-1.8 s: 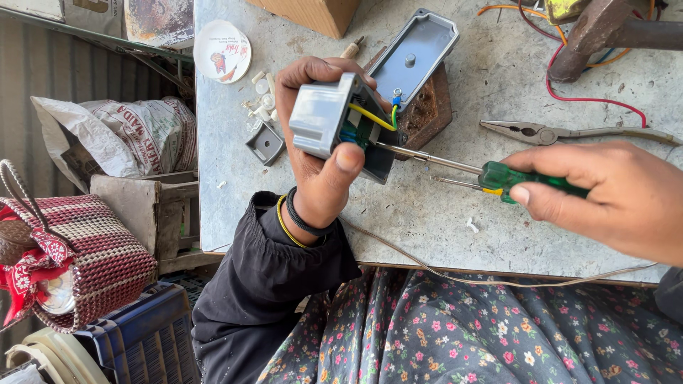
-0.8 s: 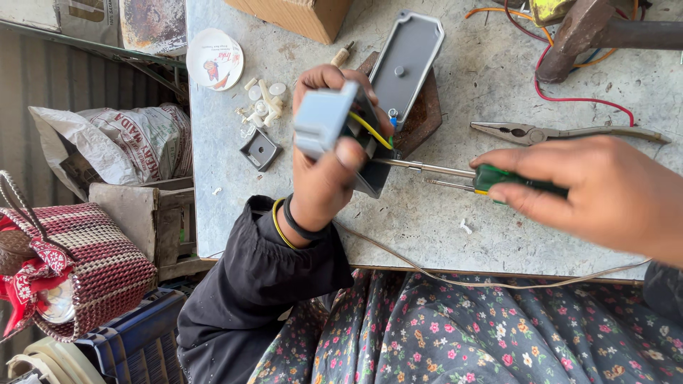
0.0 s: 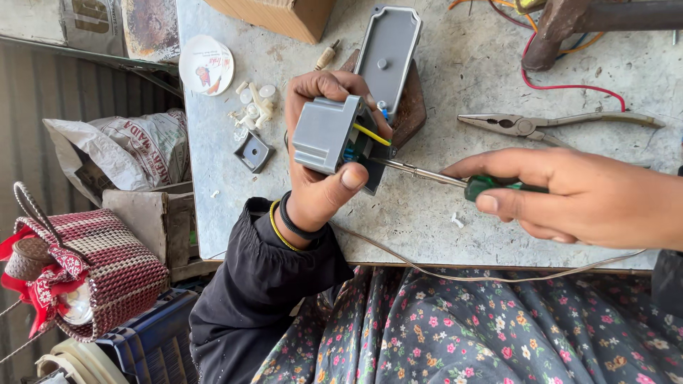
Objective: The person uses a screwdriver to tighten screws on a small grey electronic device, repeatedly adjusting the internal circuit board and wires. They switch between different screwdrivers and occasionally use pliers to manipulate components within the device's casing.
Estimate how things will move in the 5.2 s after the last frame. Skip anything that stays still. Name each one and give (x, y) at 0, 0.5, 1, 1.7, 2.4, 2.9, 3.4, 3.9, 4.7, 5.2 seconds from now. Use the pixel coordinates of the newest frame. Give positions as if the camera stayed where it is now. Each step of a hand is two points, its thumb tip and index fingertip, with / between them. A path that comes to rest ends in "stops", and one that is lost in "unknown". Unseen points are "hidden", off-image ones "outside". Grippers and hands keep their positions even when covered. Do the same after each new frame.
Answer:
grey electronic device casing: (341, 141) (337, 135) (349, 124) (364, 105) (359, 104) (359, 97) (362, 110) (356, 106) (330, 110) (324, 104)
grey casing lid: (384, 62) (383, 67) (394, 56) (404, 50) (404, 49) (403, 43) (411, 40) (398, 45) (390, 52) (380, 50)
large green screwdriver: (480, 188) (467, 184) (511, 163) (500, 146) (494, 135) (537, 120) (517, 158) (520, 143) (541, 142) (578, 100)
slim green screwdriver handle: (512, 192) (512, 192) (512, 192) (512, 192) (512, 192) (512, 192) (512, 192) (512, 192) (512, 192) (496, 199)
left hand: (358, 173)/(336, 99) (348, 154)/(326, 90) (339, 158)/(329, 77) (349, 156)/(343, 82) (331, 145)/(342, 86) (331, 125)/(339, 67) (322, 140)/(339, 79) (320, 125)/(335, 71) (248, 103)/(318, 64) (255, 80)/(298, 37)
right hand: (488, 203)/(459, 175) (479, 216)/(436, 169) (488, 194)/(449, 148) (475, 210)/(442, 174) (472, 223)/(430, 176) (480, 193)/(448, 150) (457, 211)/(426, 169) (495, 204)/(430, 164) (519, 180)/(493, 143) (494, 222)/(500, 188)

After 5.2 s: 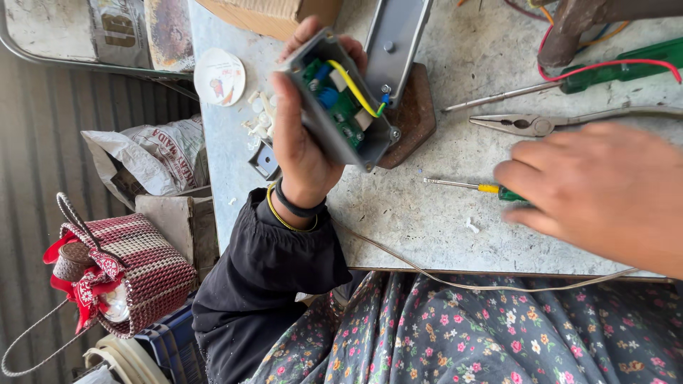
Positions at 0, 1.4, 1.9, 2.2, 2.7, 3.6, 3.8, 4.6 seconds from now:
grey electronic device casing: (336, 99) (318, 84) stops
grey casing lid: (391, 46) (408, 38) stops
slim green screwdriver handle: (514, 194) (523, 194) (511, 156) (510, 159) (532, 135) (525, 151) (526, 156) (529, 160)
screwdriver shaft with yellow collar: (461, 185) (434, 211) (335, 178) (209, 161) (364, 188) (358, 171) (367, 173) (419, 125)
left hand: (272, 79)/(313, 38) (450, 204)/(460, 179) (362, 149)/(381, 146) (244, 139)/(272, 135) (410, 163)/(422, 131) (398, 146)/(384, 140) (411, 157)/(389, 150) (316, 59)/(295, 18)
right hand: (513, 218)/(519, 183) (476, 217)/(470, 187) (525, 189)/(506, 134) (523, 187)/(508, 132) (548, 157)/(534, 107) (523, 175)/(511, 127) (524, 185)/(509, 143) (540, 157)/(507, 148)

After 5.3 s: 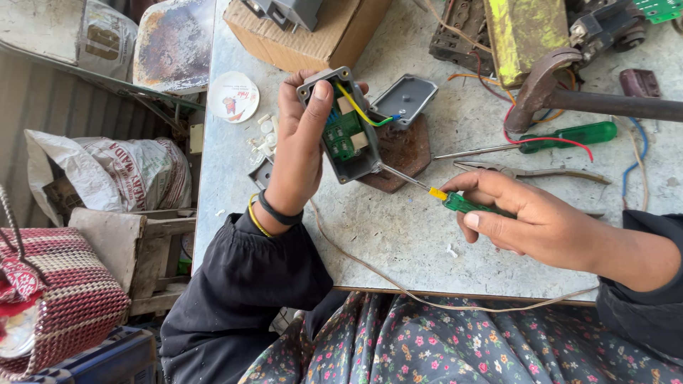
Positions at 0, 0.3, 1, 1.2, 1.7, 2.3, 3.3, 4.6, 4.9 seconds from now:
grey electronic device casing: (340, 125) (361, 127) (371, 141) (373, 143) (375, 143) (381, 147) (384, 144) (407, 135) (411, 132)
grey casing lid: (403, 100) (409, 89) (415, 91) (419, 93) (419, 93) (421, 92) (428, 98) (450, 90) (456, 85)
slim green screwdriver handle: (477, 210) (464, 209) (459, 206) (458, 204) (458, 205) (482, 215) (451, 202) (442, 196) (438, 187)
screwdriver shaft with yellow collar: (413, 180) (413, 190) (411, 186) (413, 183) (412, 185) (411, 184) (395, 186) (395, 184) (404, 183)
left hand: (319, 87)/(323, 69) (327, 111)/(335, 61) (324, 124)/(365, 96) (326, 125)/(368, 100) (326, 126)/(369, 101) (344, 128)/(382, 105) (341, 119)/(373, 109) (346, 125)/(376, 116) (344, 125)/(375, 113)
right hand: (473, 221)/(445, 191) (474, 217)/(444, 194) (463, 212)/(436, 191) (465, 210)/(436, 190) (464, 211)/(435, 190) (467, 197)/(436, 192) (459, 224)/(415, 190) (453, 220)/(417, 184) (446, 201)/(421, 184)

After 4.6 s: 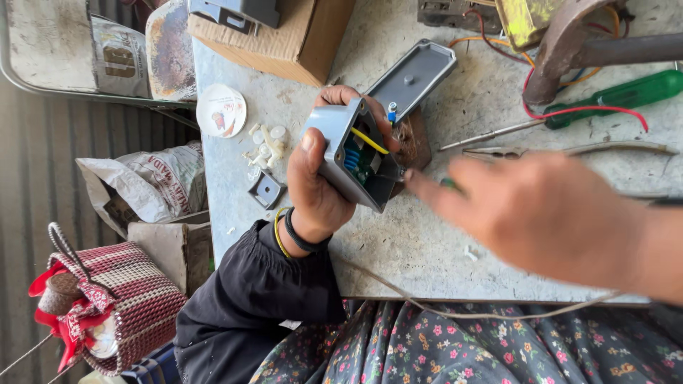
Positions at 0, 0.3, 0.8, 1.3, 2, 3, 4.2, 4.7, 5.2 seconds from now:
grey electronic device casing: (355, 153) (351, 149) (357, 138) (356, 137) (346, 151) (348, 164) (330, 182) (337, 185) (341, 187)
grey casing lid: (411, 80) (411, 74) (417, 57) (415, 62) (408, 93) (426, 90) (414, 98) stops
slim green screwdriver handle: (450, 185) (449, 172) (444, 176) (439, 180) (450, 186) (467, 187) (441, 198) (429, 198) (447, 204)
screwdriver shaft with yellow collar: (395, 178) (409, 172) (397, 169) (397, 170) (399, 177) (389, 171) (389, 198) (387, 201) (393, 198)
left hand: (309, 137)/(356, 110) (305, 139)/(352, 108) (315, 126)/(356, 110) (310, 121)/(353, 109) (298, 136)/(340, 106) (319, 172)/(363, 128) (225, 133)/(331, 146) (281, 124)/(344, 168) (292, 133)/(344, 175)
right hand: (467, 211)/(420, 175) (459, 189)/(431, 170) (441, 203)/(420, 174) (470, 204)/(425, 173) (428, 207)/(415, 175) (427, 178)/(406, 173) (419, 219)/(394, 198) (423, 220)/(407, 208) (429, 228)/(408, 200)

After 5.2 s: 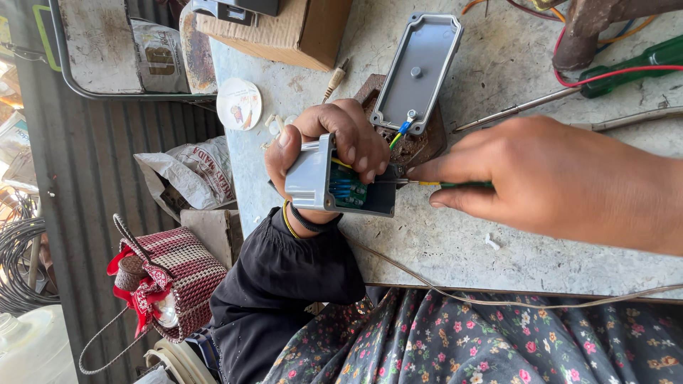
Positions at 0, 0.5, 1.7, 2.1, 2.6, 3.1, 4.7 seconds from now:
grey electronic device casing: (338, 176) (334, 174) (336, 191) (335, 190) (337, 185) (332, 174) (343, 155)
slim green screwdriver handle: (467, 185) (440, 182) (456, 207) (450, 200) (444, 192) (470, 182) outside
screwdriver shaft with yellow collar: (406, 181) (395, 184) (399, 196) (397, 195) (392, 191) (388, 187) outside
left hand: (280, 125)/(343, 162) (278, 114)/(337, 154) (279, 141)/(340, 176) (279, 141)/(340, 175) (281, 140)/(340, 173) (270, 106)/(330, 149) (298, 141)/(370, 112)
right hand: (445, 213)/(424, 181) (479, 203)/(416, 178) (452, 229)/(423, 199) (478, 229)/(415, 191) (489, 211)/(412, 188) (459, 192)/(413, 172) outside

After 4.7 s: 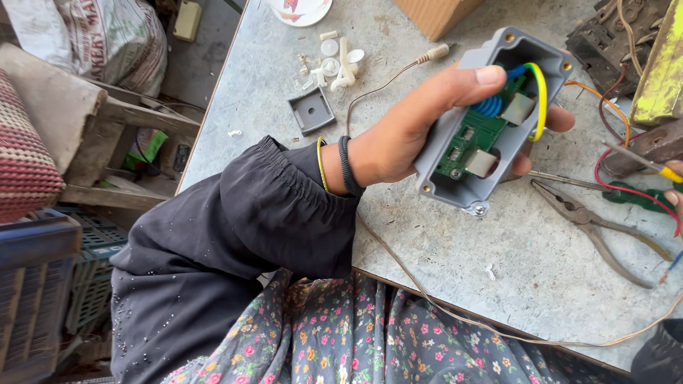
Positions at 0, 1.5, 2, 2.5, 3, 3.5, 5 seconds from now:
grey electronic device casing: (491, 119) (501, 106) (495, 104) (486, 95) (482, 100) (492, 109) (491, 111)
grey casing lid: hidden (577, 107) (575, 105) (575, 95) (597, 82) (612, 76) (600, 78)
large green screwdriver: (619, 192) (644, 187) (662, 184) (630, 229) (581, 232) (571, 226) (558, 218)
slim green screwdriver handle: (679, 185) (655, 220) stops
screwdriver shaft with yellow collar: (644, 161) (599, 193) stops
left hand: (485, 74)/(539, 99) (495, 65)/(557, 17) (480, 44)/(548, 18) (473, 51)/(527, 8) (485, 80)/(508, 27) (499, 109)/(509, 37) (499, 51)/(529, 60)
right hand: (651, 191)/(657, 177) (671, 206)/(666, 185) outside (634, 256)/(629, 221) (571, 256)/(564, 205) (561, 250)/(551, 204) (535, 245)/(529, 195)

